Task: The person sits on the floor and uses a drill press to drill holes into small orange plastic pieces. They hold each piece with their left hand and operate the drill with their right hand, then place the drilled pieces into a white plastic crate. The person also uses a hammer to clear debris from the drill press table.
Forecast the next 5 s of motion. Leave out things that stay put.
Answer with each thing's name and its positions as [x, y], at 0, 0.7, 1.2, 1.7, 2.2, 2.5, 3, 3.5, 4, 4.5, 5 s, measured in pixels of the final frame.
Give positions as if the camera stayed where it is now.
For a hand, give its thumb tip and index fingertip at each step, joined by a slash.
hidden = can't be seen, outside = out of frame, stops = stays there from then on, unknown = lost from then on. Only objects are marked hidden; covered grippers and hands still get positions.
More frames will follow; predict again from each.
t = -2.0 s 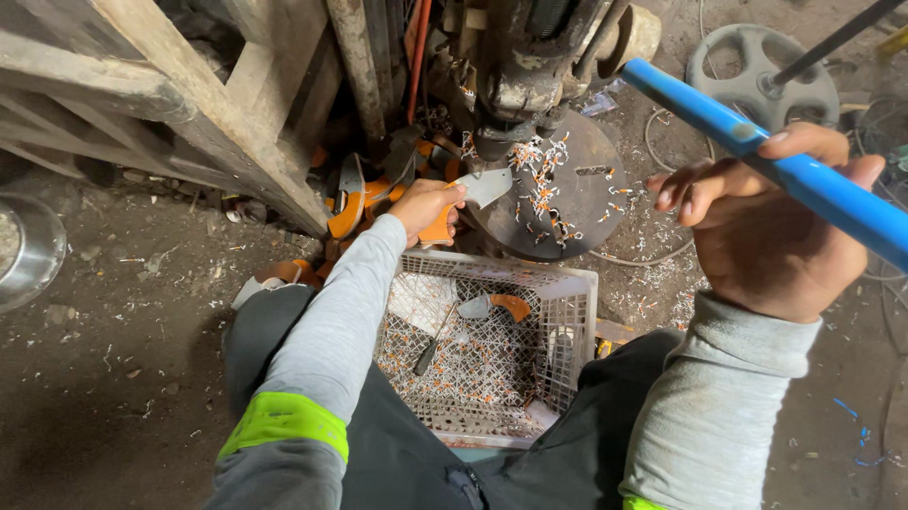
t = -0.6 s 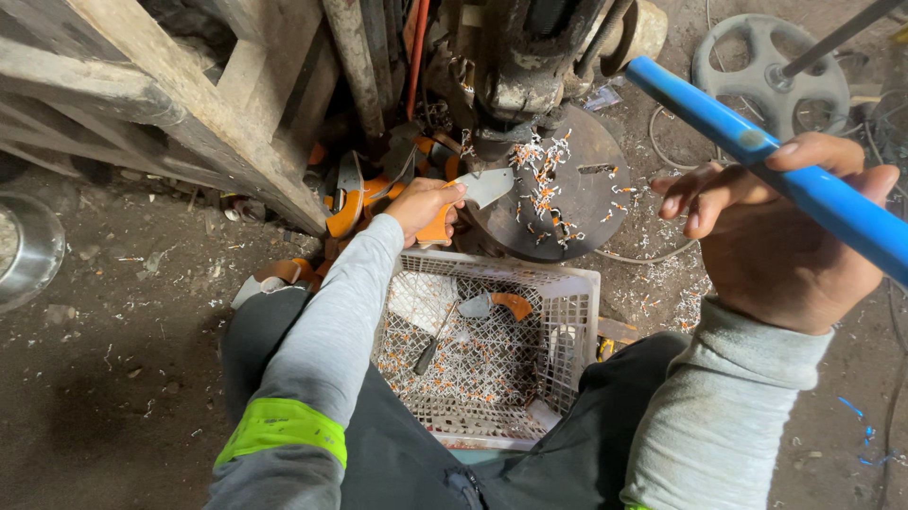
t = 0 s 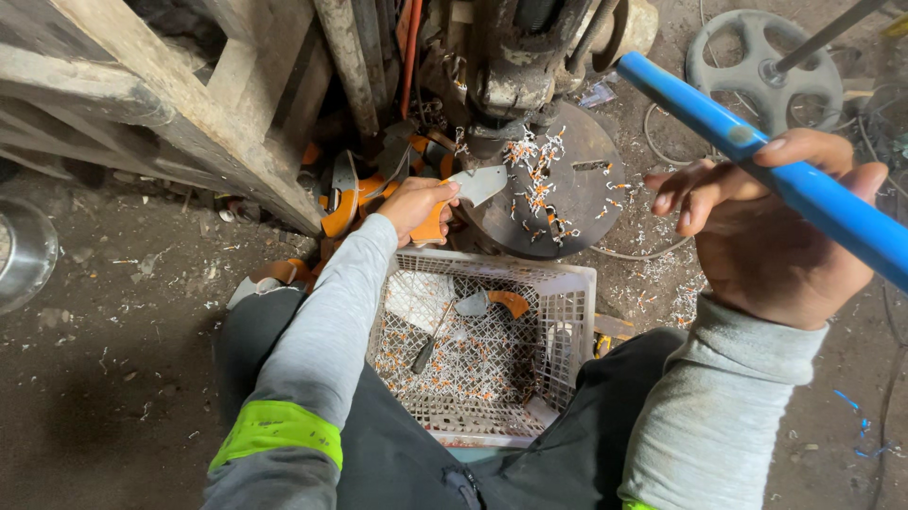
orange and gray curved plastic piece: [454, 194] [456, 196] [459, 191] [457, 191] [454, 189] [456, 188] [452, 187] [451, 184] [430, 234] [404, 203] hidden
blue drill press lever: [787, 170] [688, 239] [604, 180] [830, 203] [815, 203] [813, 204] [695, 236] [614, 208] [824, 206] [814, 204] [789, 209]
left hand: [456, 186]/[454, 205] [460, 188]/[455, 205] [462, 187]/[455, 204] [457, 180]/[456, 196] [457, 180]/[454, 198] [457, 178]/[454, 197] [457, 179]/[452, 196] [455, 177]/[446, 193] [430, 234]/[427, 234] [380, 222]/[388, 203] [503, 315]/[510, 313]
right hand: [883, 183]/[763, 192] [710, 248]/[669, 234] [591, 230]/[580, 226] outside/[770, 183] [898, 198]/[769, 190] [894, 201]/[766, 195] [724, 253]/[690, 247] [617, 268]/[584, 261] outside/[790, 205] [895, 201]/[779, 199] [842, 219]/[757, 196]

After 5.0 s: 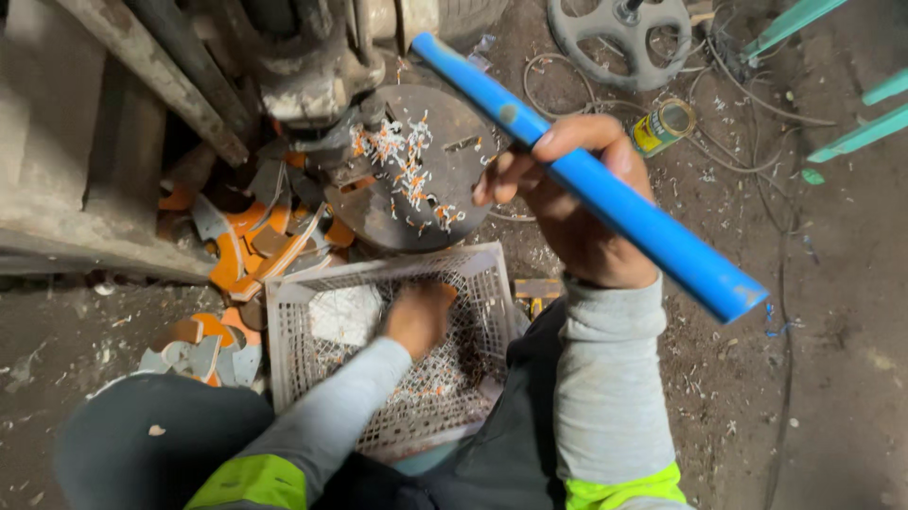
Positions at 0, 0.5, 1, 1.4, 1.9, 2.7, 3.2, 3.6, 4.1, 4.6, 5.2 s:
orange and gray curved plastic piece: [445, 293] [451, 335] [425, 365] [440, 364] [329, 272] [295, 254] [297, 252] [297, 252] [296, 252] [300, 255] [310, 255]
blue drill press lever: [582, 173] [573, 177] [587, 171] [575, 184] [602, 179] [614, 184] [615, 192] [611, 195] [574, 217] [489, 204] [629, 198]
left hand: [431, 315]/[439, 310] [437, 327]/[435, 322] [421, 358]/[429, 368] [444, 386]/[427, 372] [335, 257]/[339, 243] [317, 224]/[322, 229] [318, 224]/[323, 227] [319, 223]/[324, 227] [320, 223]/[325, 227] [327, 224]/[321, 246] [331, 227]/[331, 235]
right hand: [624, 172]/[553, 166] [625, 145]/[554, 158] [631, 154]/[555, 163] [625, 161]/[549, 171] [647, 154]/[570, 169] [673, 152]/[588, 181] [672, 161]/[589, 188] [666, 167]/[592, 193] [615, 204]/[557, 208] [509, 242]/[497, 245] [705, 153]/[586, 191]

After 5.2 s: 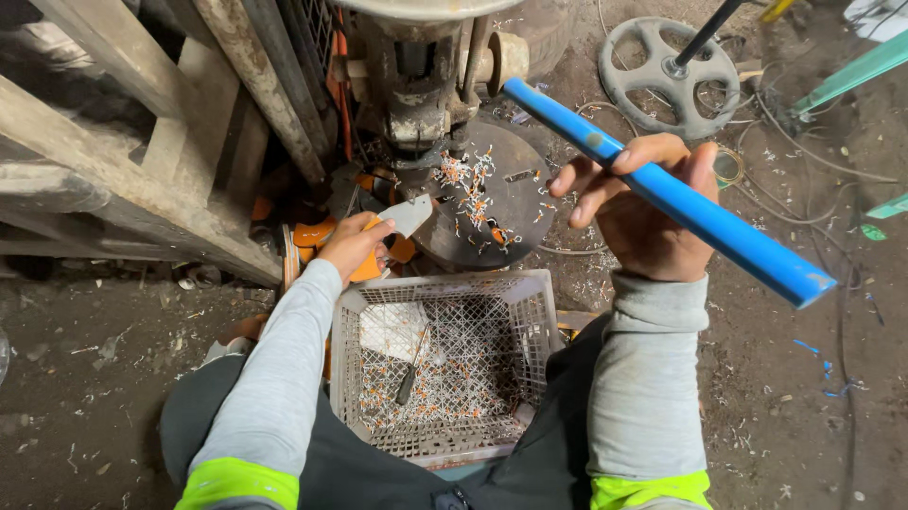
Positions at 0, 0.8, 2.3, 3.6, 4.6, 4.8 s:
orange and gray curved plastic piece: [386, 232] [399, 230] [384, 214] [388, 210] stops
blue drill press lever: [657, 187] [662, 194] [564, 204] [661, 136] [693, 134] [679, 142]
left hand: [392, 226]/[390, 234] [407, 221]/[402, 235] [390, 209]/[385, 221] [394, 203]/[390, 217] stops
right hand: [719, 154]/[623, 180] [714, 171]/[627, 184] [589, 237]/[562, 233] [714, 105]/[619, 119] [713, 107]/[622, 117] [707, 116]/[621, 135]

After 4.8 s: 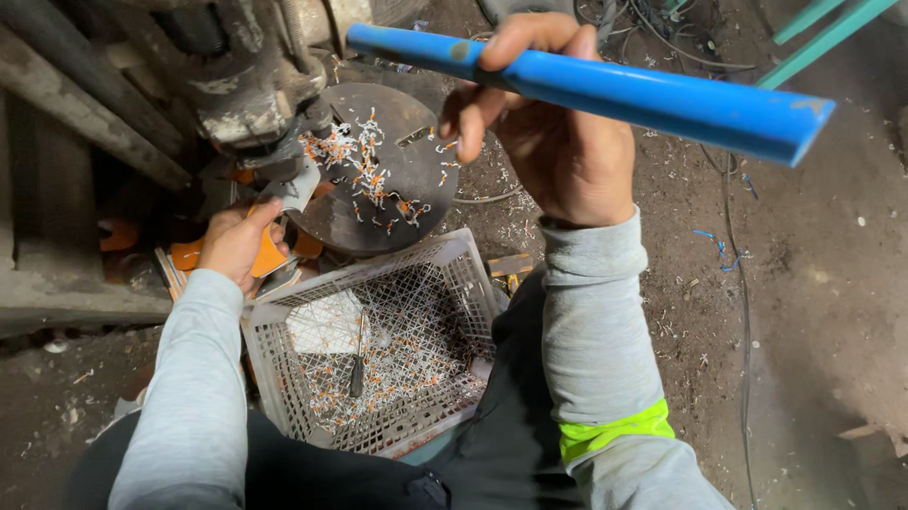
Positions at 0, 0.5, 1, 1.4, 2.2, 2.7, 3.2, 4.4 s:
orange and gray curved plastic piece: [281, 213] [274, 213] [276, 214] [275, 212] [288, 200] [308, 233] [387, 271] [423, 275]
blue drill press lever: [575, 82] [551, 120] [537, 140] [532, 145] [392, 143] [545, 8] [553, 10] outside
left hand: [278, 205]/[280, 218] [279, 202]/[281, 212] [281, 203]/[284, 214] [282, 201]/[285, 214] [268, 195]/[266, 207] [304, 224]/[300, 236] [373, 257]/[372, 279] [417, 309]/[403, 284]
right hand: [599, 43]/[504, 85] [586, 85]/[501, 105] [572, 108]/[499, 130] [571, 124]/[499, 142] [422, 201]/[408, 206] outside [597, 10]/[485, 1] [558, 57]/[533, 46]

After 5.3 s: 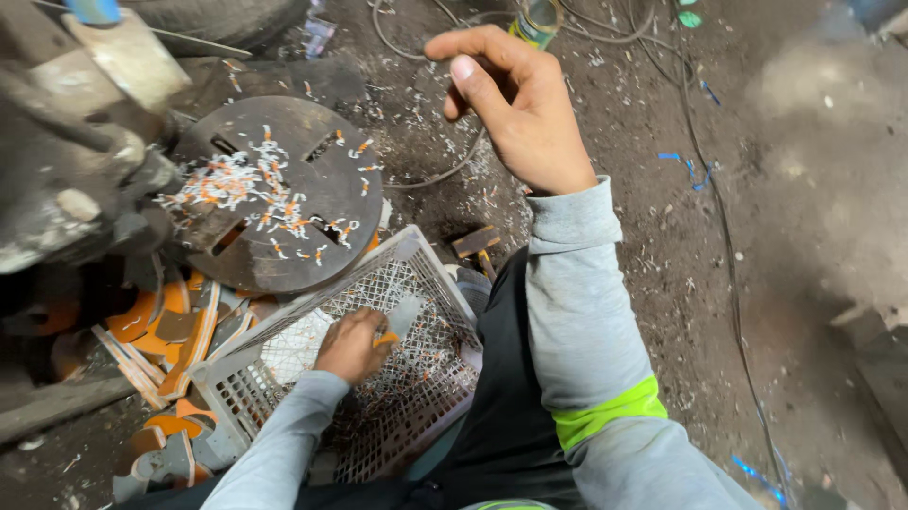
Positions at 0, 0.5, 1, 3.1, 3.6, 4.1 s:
orange and gray curved plastic piece: [393, 329] [217, 403] stops
left hand: [396, 340]/[385, 313] outside outside outside unknown
right hand: [455, 69]/[433, 57] [407, 167]/[392, 162] [438, 152]/[425, 150] [401, 155]/[386, 152] [413, 154]/[399, 152] [448, 199]/[434, 198]

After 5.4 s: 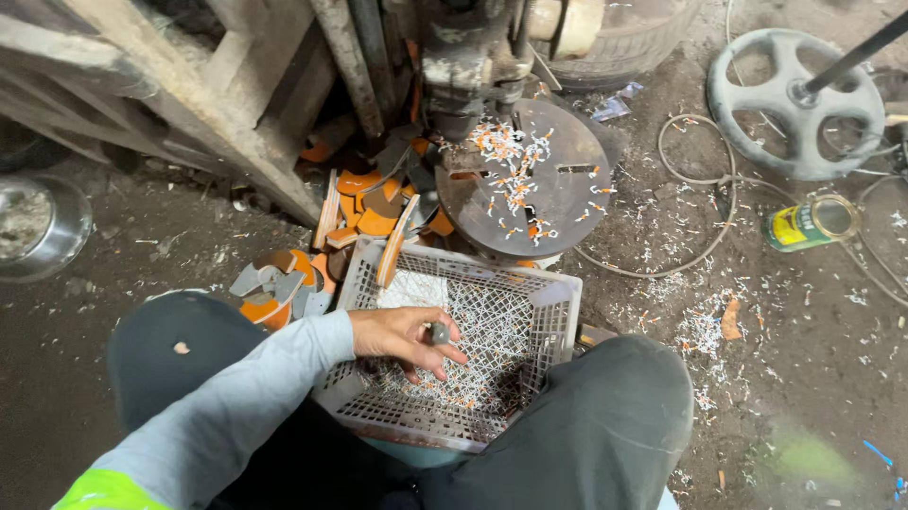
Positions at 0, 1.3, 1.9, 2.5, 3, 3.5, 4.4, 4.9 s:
wooden-handled hammer: [594, 337] [625, 292] [650, 305] [636, 307] [639, 311] [649, 324] [648, 312] [702, 335]
metal punch tool: [438, 334] [466, 276] [513, 193] [515, 194] [517, 195] [517, 180] [507, 170] [519, 178]
left hand: [441, 348]/[451, 338] [477, 306]/[493, 279] [534, 231]/[536, 212] [537, 230]/[549, 212] [538, 229]/[548, 216] [541, 213]/[551, 197] [545, 190]/[550, 180] [546, 203]/[553, 191]
right hand: [601, 331]/[612, 346] [611, 246]/[608, 272] [644, 274]/[636, 286] [633, 276]/[623, 285] [640, 281]/[616, 288] [654, 294]/[622, 298] [648, 276]/[620, 295] [712, 303]/[674, 309]

